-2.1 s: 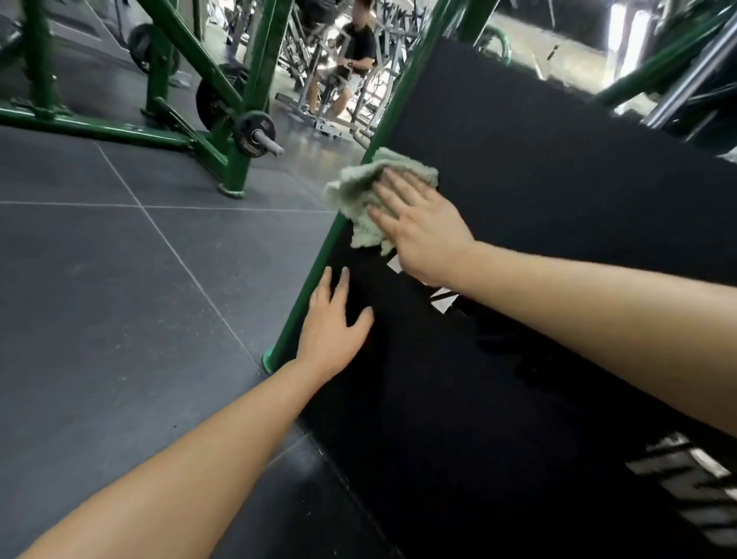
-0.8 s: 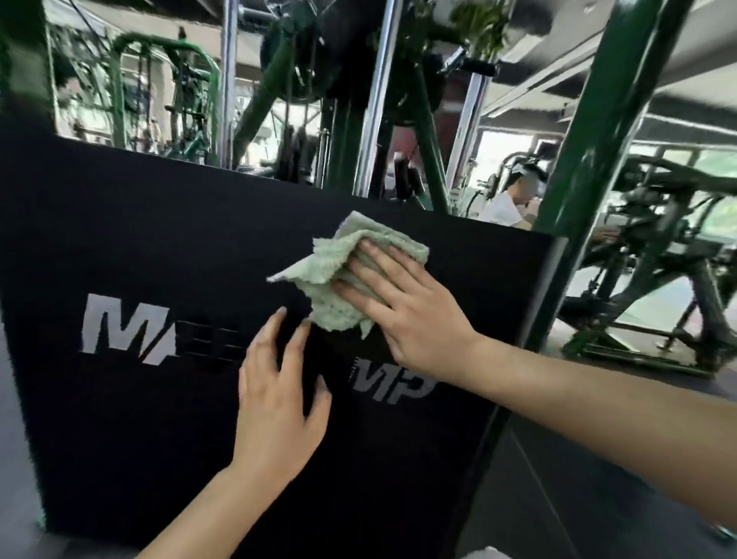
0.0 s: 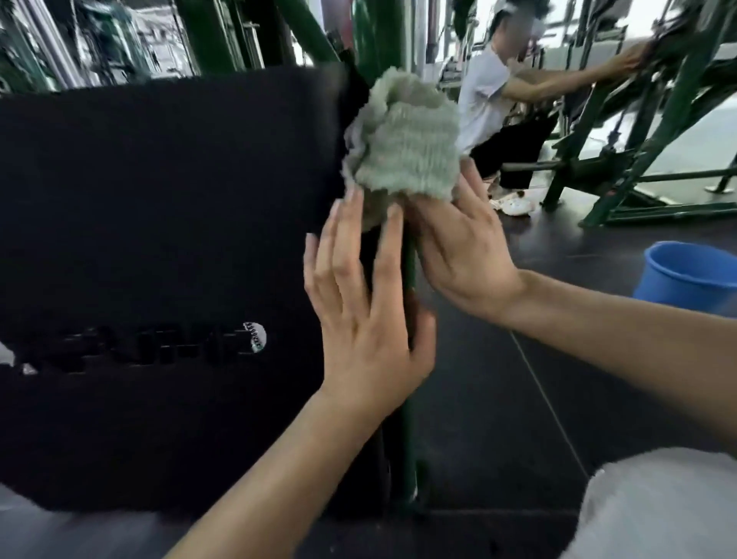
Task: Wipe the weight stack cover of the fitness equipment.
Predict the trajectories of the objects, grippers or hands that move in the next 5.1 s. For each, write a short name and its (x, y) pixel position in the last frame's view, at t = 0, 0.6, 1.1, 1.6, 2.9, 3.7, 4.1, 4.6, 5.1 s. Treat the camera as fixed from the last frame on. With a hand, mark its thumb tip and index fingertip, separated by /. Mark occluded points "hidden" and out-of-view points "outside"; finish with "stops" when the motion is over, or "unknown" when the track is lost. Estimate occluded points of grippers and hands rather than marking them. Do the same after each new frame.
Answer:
light green cleaning cloth: (403, 144) (474, 267) (496, 300) (512, 296) (362, 324) (325, 342) (311, 362) (332, 369) (323, 413)
left hand: (403, 293)/(380, 213) (465, 261)/(468, 239) (488, 282)/(490, 286) (514, 297)/(517, 284) (350, 326)/(348, 328) (321, 352)/(318, 348) (305, 361)/(305, 363) (322, 372)/(323, 373) (359, 422)/(345, 429)
right hand: (425, 196)/(405, 174) (463, 244)/(456, 273) (496, 293)/(489, 299) (511, 279)/(513, 283) (357, 322)/(354, 323) (320, 336)/(320, 344) (306, 362)/(304, 366) (318, 369)/(321, 371) (342, 417)/(341, 427)

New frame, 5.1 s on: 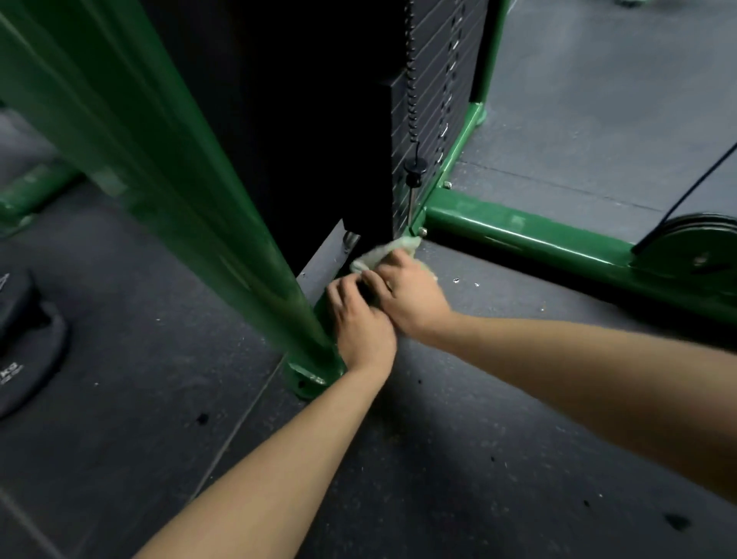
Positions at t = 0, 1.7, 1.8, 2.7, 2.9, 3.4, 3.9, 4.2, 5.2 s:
light green cleaning cloth: (389, 256) hidden (335, 307) outside outside outside outside outside outside
left hand: (367, 308)/(361, 282) (387, 260)/(358, 237) (404, 234)/(369, 200) outside outside outside outside outside outside

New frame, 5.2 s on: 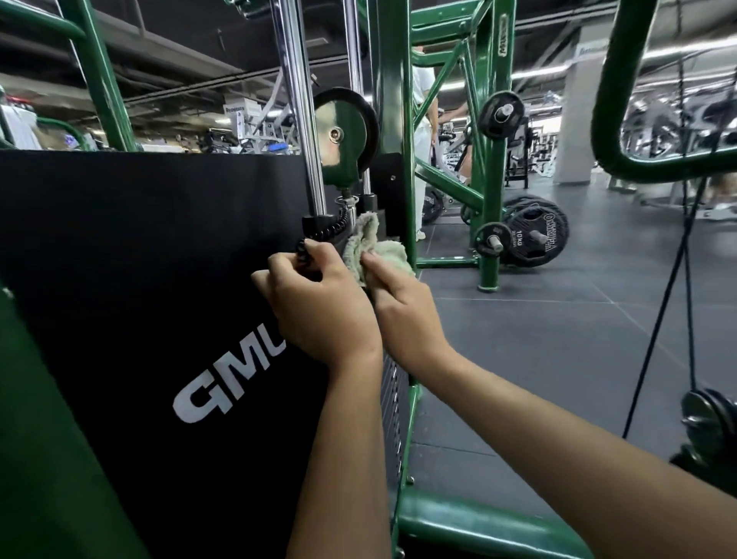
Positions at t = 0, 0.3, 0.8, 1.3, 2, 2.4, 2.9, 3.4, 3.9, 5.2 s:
light green cleaning cloth: (375, 249) (387, 224) (384, 248) (384, 224) (380, 241) (376, 282) (388, 280) (396, 249) (403, 256) (406, 262)
left hand: (303, 241)/(308, 262) (305, 238)/(310, 264) (298, 240)/(310, 274) (303, 236)/(318, 276) (314, 256)/(323, 291) (332, 277)/(323, 291) (340, 285)/(318, 271) (353, 325)/(378, 297) (349, 330)/(380, 305) (333, 354)/(357, 293)
right hand: (371, 283)/(357, 260) (376, 245)/(372, 255) (383, 258)/(362, 255) (383, 249)/(374, 228) (377, 254)/(362, 247) (374, 323)/(372, 283) (374, 325)/(371, 278) (393, 265)/(387, 246) (393, 267)/(387, 251) (395, 272)/(389, 258)

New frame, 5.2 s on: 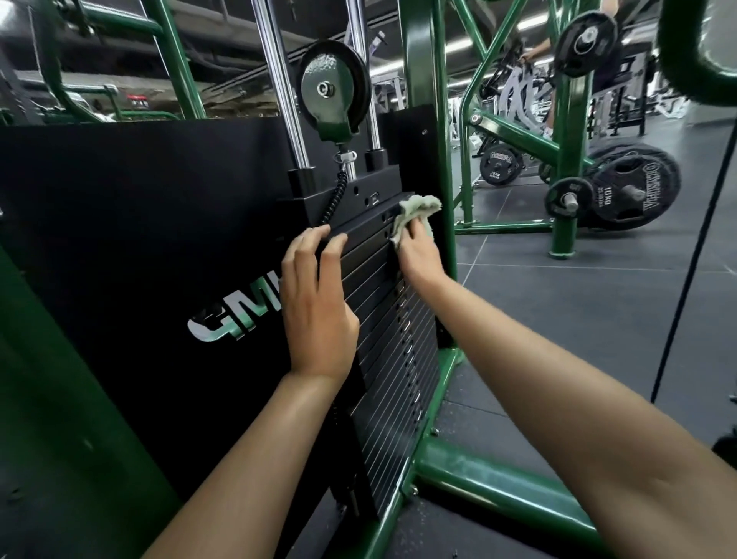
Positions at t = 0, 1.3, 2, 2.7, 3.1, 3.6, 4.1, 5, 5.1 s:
light green cleaning cloth: (415, 216) (393, 235) (407, 237) (412, 239) (383, 279) (378, 291) (408, 263) (377, 312) (375, 306)
left hand: (314, 293)/(333, 239) (306, 285)/(305, 234) (309, 293)/(306, 235) (311, 298)/(305, 242) (312, 297)/(303, 243) (314, 292)/(304, 242) (313, 323)/(307, 258) (324, 314)/(308, 253) (320, 313)/(306, 253)
right hand: (402, 225)/(400, 212) (389, 261)/(379, 240) (401, 257)/(389, 250) (403, 257)/(394, 241) (382, 322)/(369, 282) (369, 328)/(359, 311) (395, 279)/(391, 272) (337, 358)/(357, 308) (345, 351)/(362, 307)

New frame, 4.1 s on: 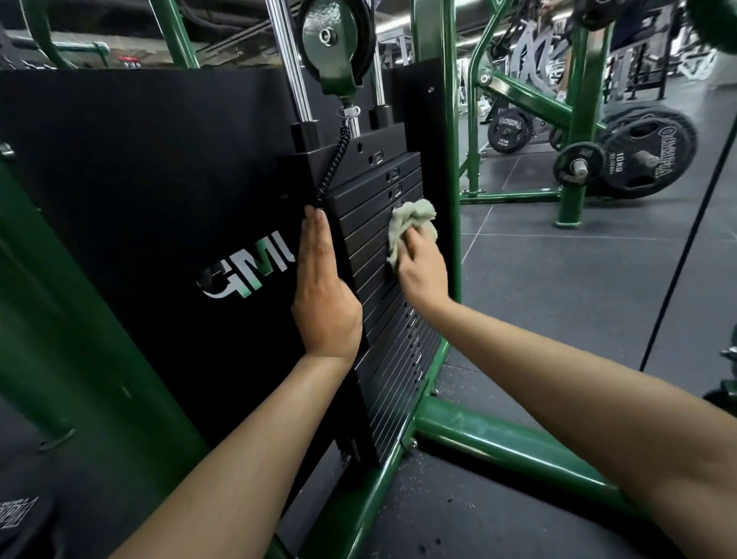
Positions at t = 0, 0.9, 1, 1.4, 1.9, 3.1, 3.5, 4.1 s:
light green cleaning cloth: (411, 225) (380, 270) (378, 265) (415, 220) (409, 234) (388, 285) (401, 261) (414, 245)
left hand: (318, 280)/(311, 215) (328, 271)/(312, 209) (324, 270)/(310, 210) (319, 276)/(311, 212) (320, 277)/(310, 212) (327, 279)/(310, 212) (332, 273)/(310, 213) (333, 268)/(312, 212)
right hand: (398, 240)/(394, 233) (341, 314)/(360, 267) (349, 308)/(365, 266) (406, 229)/(401, 227) (395, 248)/(395, 233) (365, 316)/(377, 280) (386, 287)/(382, 264) (414, 275)/(404, 254)

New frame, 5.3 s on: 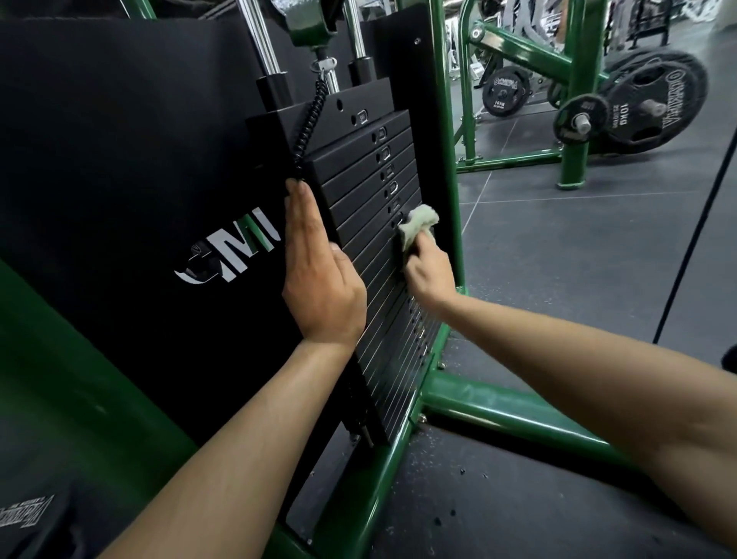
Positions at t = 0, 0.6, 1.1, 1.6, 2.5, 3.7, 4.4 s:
light green cleaning cloth: (418, 224) (406, 245) (393, 274) (411, 252) (388, 300) (372, 352) (405, 291)
left hand: (326, 250)/(293, 188) (328, 258)/(297, 193) (327, 259)/(295, 194) (321, 263)/(296, 194) (337, 327)/(314, 292) (330, 337)/(342, 320) (364, 330)/(374, 279)
right hand: (415, 264)/(406, 245) (397, 276)/(393, 251) (380, 299)/(372, 291) (396, 269)/(390, 276) (382, 313)/(371, 319) (373, 382)/(359, 367) (400, 320)/(387, 299)

